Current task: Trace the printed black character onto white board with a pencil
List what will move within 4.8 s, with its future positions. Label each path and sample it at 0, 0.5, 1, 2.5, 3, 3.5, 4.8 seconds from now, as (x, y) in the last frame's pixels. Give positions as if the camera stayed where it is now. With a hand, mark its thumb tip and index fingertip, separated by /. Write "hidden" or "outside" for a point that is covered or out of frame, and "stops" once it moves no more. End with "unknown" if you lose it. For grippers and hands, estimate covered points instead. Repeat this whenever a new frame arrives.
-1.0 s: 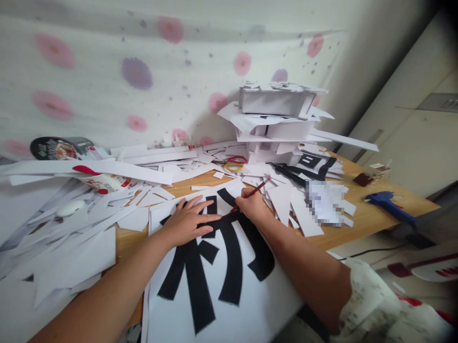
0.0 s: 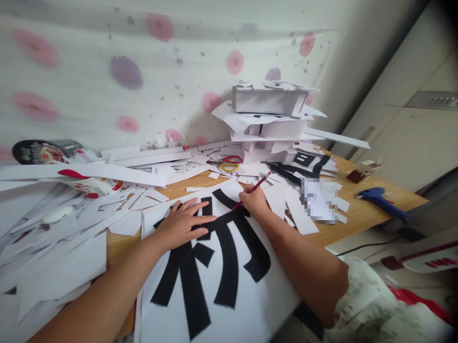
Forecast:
red pencil: (252, 191) (251, 189) (250, 189) hidden hidden hidden (235, 184)
left hand: (206, 228)/(215, 219) (205, 227)/(215, 213) (225, 225)/(220, 213) (225, 227)/(225, 207) (227, 230)/(225, 208) (226, 228)/(225, 207) (227, 226)/(220, 205)
right hand: (242, 196)/(246, 197) (232, 188)/(238, 195) (233, 187)/(237, 194) unknown

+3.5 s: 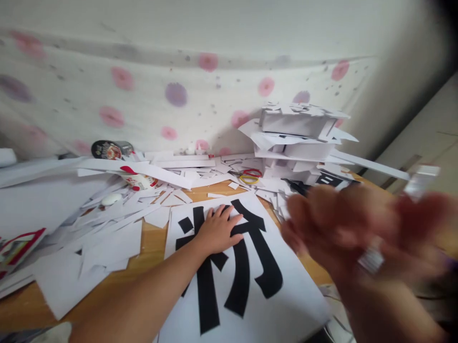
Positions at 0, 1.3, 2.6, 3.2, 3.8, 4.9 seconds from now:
red pencil: hidden (254, 196) (256, 195) (261, 203) (264, 206) (275, 209)

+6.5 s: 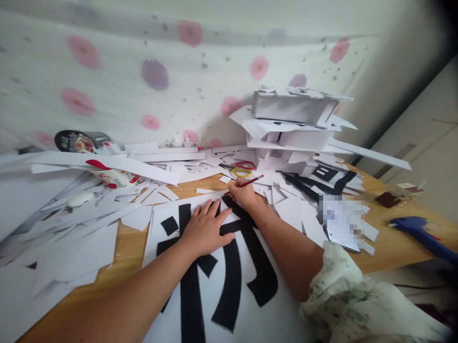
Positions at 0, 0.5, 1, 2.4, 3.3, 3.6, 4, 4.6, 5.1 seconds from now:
left hand: (232, 235)/(230, 210) (232, 234)/(227, 207) (226, 215)/(225, 202) (226, 215)/(224, 200) (225, 203)/(228, 201) (224, 204)/(229, 197) (224, 204)/(231, 197) (235, 210)/(231, 197) (234, 210)/(235, 206)
right hand: (229, 187)/(233, 189) (229, 190)/(233, 192) (229, 190)/(231, 192) (238, 187)/(242, 188) stops

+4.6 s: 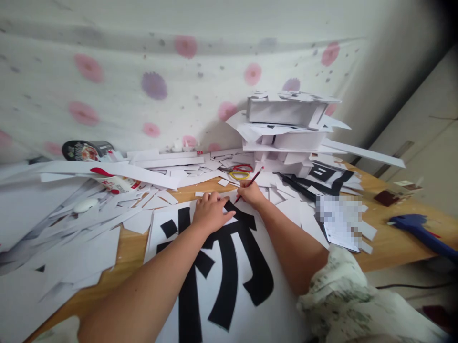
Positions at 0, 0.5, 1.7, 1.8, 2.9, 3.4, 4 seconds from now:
red pencil: (250, 184) (244, 185) (260, 193) (261, 192) (264, 191) (264, 191) (268, 191)
left hand: (233, 212)/(229, 199) (232, 212)/(233, 208) (236, 217)/(234, 207) stops
right hand: (239, 192)/(243, 191) (238, 191)/(240, 192) (245, 201)/(250, 202) (246, 201)/(250, 202) (254, 203)/(258, 202) (256, 205)/(261, 203) (251, 193)/(258, 198)

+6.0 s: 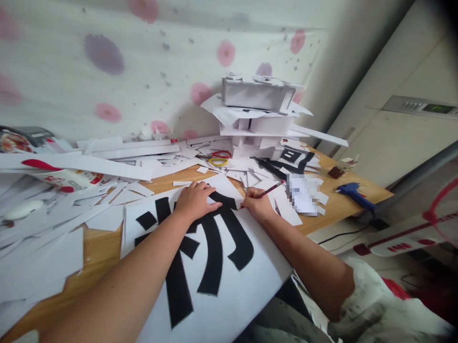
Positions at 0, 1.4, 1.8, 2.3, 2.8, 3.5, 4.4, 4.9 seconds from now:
red pencil: (262, 194) (261, 198) (259, 198) (260, 197) (257, 201) (271, 220) (288, 240) (297, 253)
left hand: (219, 203)/(215, 192) (219, 204)/(215, 192) (220, 204)/(215, 191) (222, 207)/(215, 191) (224, 209)/(215, 193) (233, 213)/(216, 190) stops
right hand: (243, 202)/(250, 203) (241, 199)/(246, 202) (238, 204)/(243, 205) (240, 206)/(246, 209) (242, 210)/(247, 211) (249, 221)/(256, 224) (259, 237)/(264, 242) (266, 247)/(274, 255)

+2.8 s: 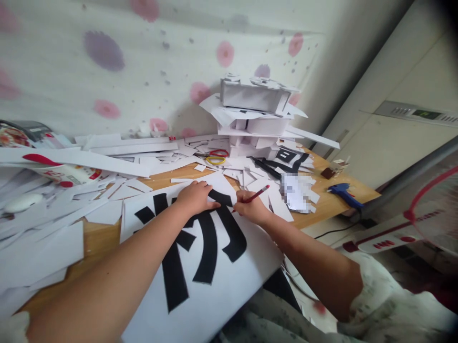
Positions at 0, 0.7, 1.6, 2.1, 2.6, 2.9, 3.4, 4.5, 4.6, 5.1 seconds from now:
red pencil: (252, 198) (264, 216) (279, 235) (286, 247) (288, 255) (289, 255) (291, 256) (285, 265) (282, 268) (281, 275)
left hand: (220, 205)/(212, 191) (229, 210)/(213, 188) stops
right hand: (237, 207)/(241, 208) (243, 217)/(249, 220) (252, 232)/(257, 236) (258, 241)/(265, 248) (257, 248)/(265, 258) (257, 251)/(263, 259) (256, 250)/(264, 259) (252, 257)/(260, 265) (250, 261)/(257, 270) (247, 264)/(255, 276)

